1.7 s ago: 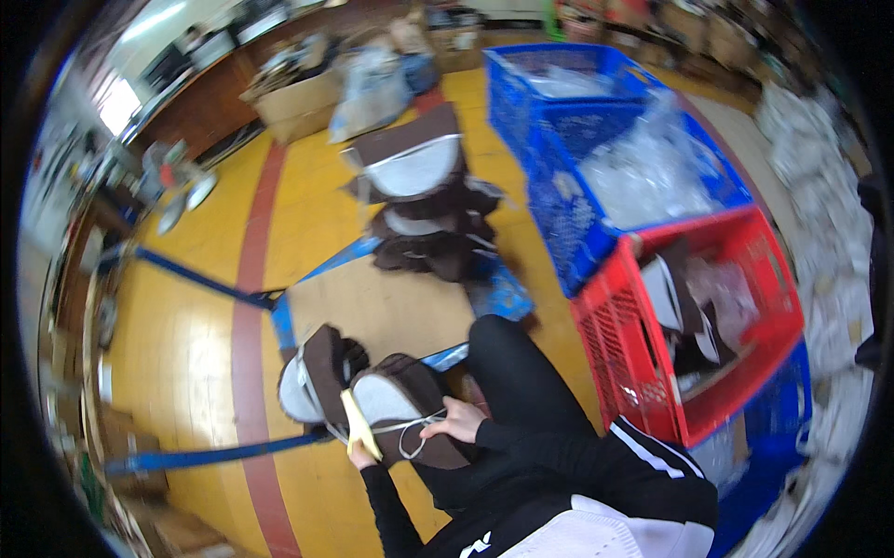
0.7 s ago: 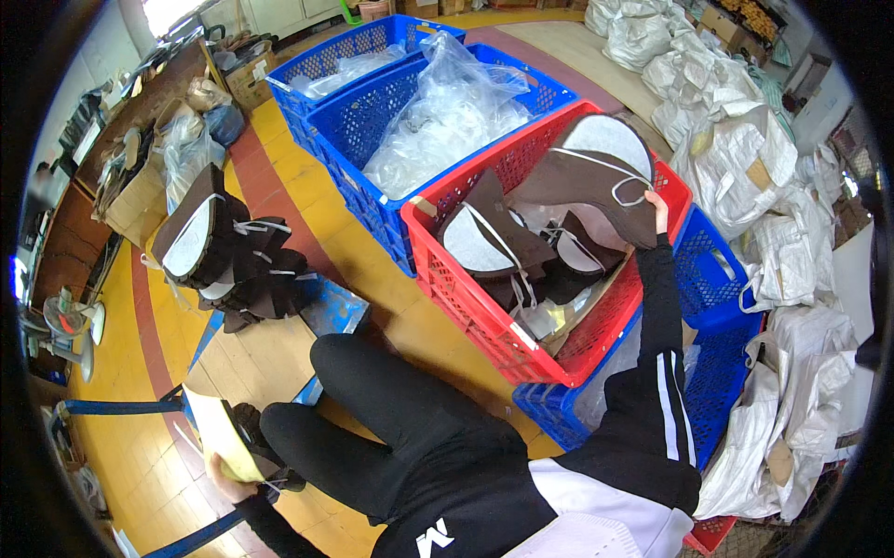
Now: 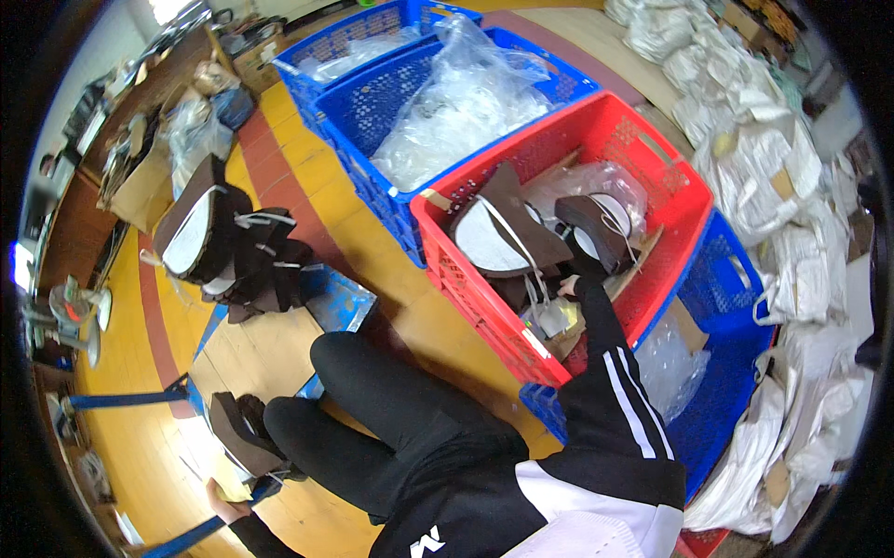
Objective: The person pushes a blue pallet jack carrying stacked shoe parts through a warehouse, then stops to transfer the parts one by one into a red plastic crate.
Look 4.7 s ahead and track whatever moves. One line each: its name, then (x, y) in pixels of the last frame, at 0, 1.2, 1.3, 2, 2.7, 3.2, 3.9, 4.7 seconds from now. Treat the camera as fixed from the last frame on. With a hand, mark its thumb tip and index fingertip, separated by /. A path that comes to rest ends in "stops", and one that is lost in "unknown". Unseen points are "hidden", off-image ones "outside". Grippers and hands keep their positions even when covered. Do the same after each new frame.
yellow paper slip with pen: (212, 458) (231, 454) (223, 484) (187, 424) (183, 438) (185, 446) (215, 438) (250, 435)
tied bundle of brown and grey shoe parts: (242, 435) (258, 441) (251, 468) (242, 414) (653, 127) (605, 214) stops
tied bundle of brown and grey shoe parts: hidden hidden hidden hidden (247, 436) (247, 436) (247, 436) (256, 417)
left hand: (209, 475)/(217, 462) (229, 482)/(231, 475) (227, 498)/(227, 491) (180, 457)/(188, 441) (182, 465)/(187, 449) (189, 491)/(187, 465) (211, 465)/(215, 453) (249, 450)/(252, 448)
right hand: (563, 296)/(567, 283) (257, 458)/(274, 446) (251, 472)/(269, 459) (254, 434)/(244, 409) (664, 166)/(650, 148) (600, 253)/(592, 255) (614, 129)/(603, 117) (256, 401)/(277, 388)

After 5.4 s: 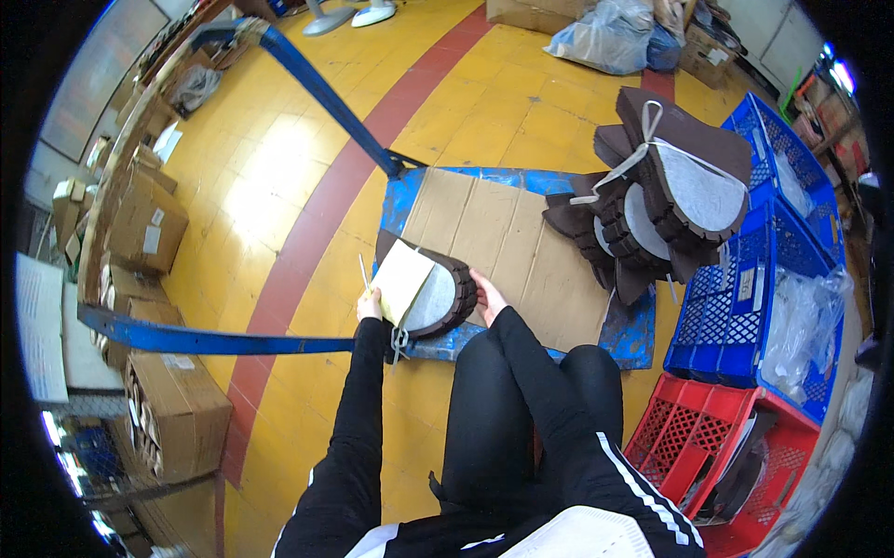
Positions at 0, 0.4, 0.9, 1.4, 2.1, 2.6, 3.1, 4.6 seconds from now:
yellow paper slip with pen: (400, 280) (407, 276) (410, 378) (491, 515) (474, 361) (573, 369) (562, 416) (569, 307)
tied bundle of brown and grey shoe parts: (430, 293) (439, 295) (506, 427) (618, 526) (744, 449) (752, 468) (751, 472) (762, 475)
left hand: (374, 285)/(375, 286) (390, 285)/(398, 282) (414, 381)/(427, 377) (600, 479)/(630, 456) (484, 378)/(486, 389) (530, 377)/(551, 347) (538, 406)/(535, 406) (546, 346)/(552, 319)
right hand: (470, 270)/(466, 278) (445, 289)/(476, 267) (563, 450)/(562, 410) (638, 522)/(635, 487) (743, 488)/(737, 473) (740, 498)/(751, 514) (715, 484)/(716, 485) (733, 339)/(731, 331)

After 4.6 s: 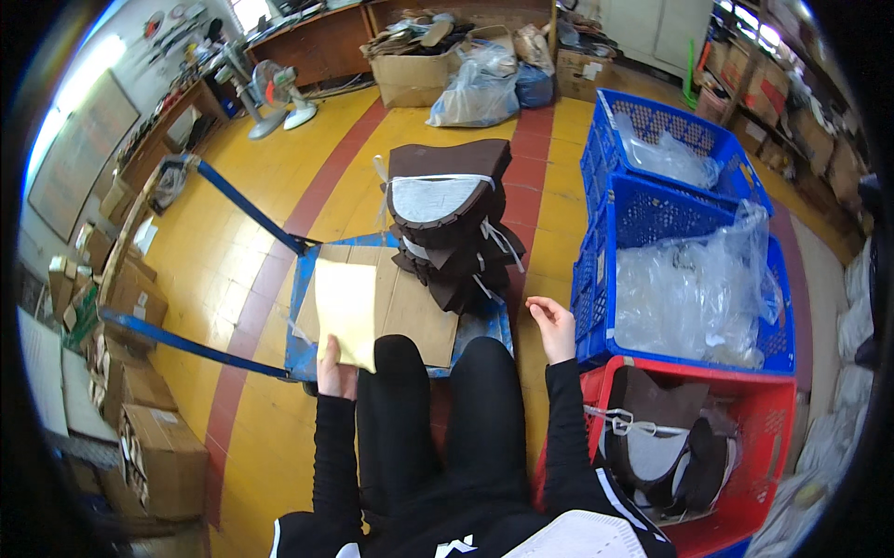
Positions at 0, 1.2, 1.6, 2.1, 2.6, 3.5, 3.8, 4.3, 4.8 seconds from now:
yellow paper slip with pen: (345, 311) (427, 190) (395, 360) (369, 263) (340, 226) (295, 230) (299, 246) (329, 223) (319, 239)
tied bundle of brown and grey shoe parts: (444, 184) (457, 176) (429, 358) (432, 379) stops
tied bundle of brown and grey shoe parts: hidden hidden (447, 203) (444, 205) (405, 220) (781, 413) (744, 453) (700, 433) (694, 424)
left hand: (329, 337)/(341, 323) (396, 203)/(406, 194) (375, 352)/(386, 349) (343, 261)/(364, 250) (345, 249)/(350, 236) (283, 244)/(301, 232) (288, 261)/(305, 254) (310, 239)/(319, 236) (296, 258)/(305, 256)
right hand: (533, 306)/(530, 301) (478, 164)/(500, 152) (533, 227)/(517, 227) (489, 194)/(495, 205) (408, 279)/(459, 223) (781, 459)/(779, 433) (751, 469)/(759, 479) (681, 435)/(706, 446) (669, 434)/(703, 441)

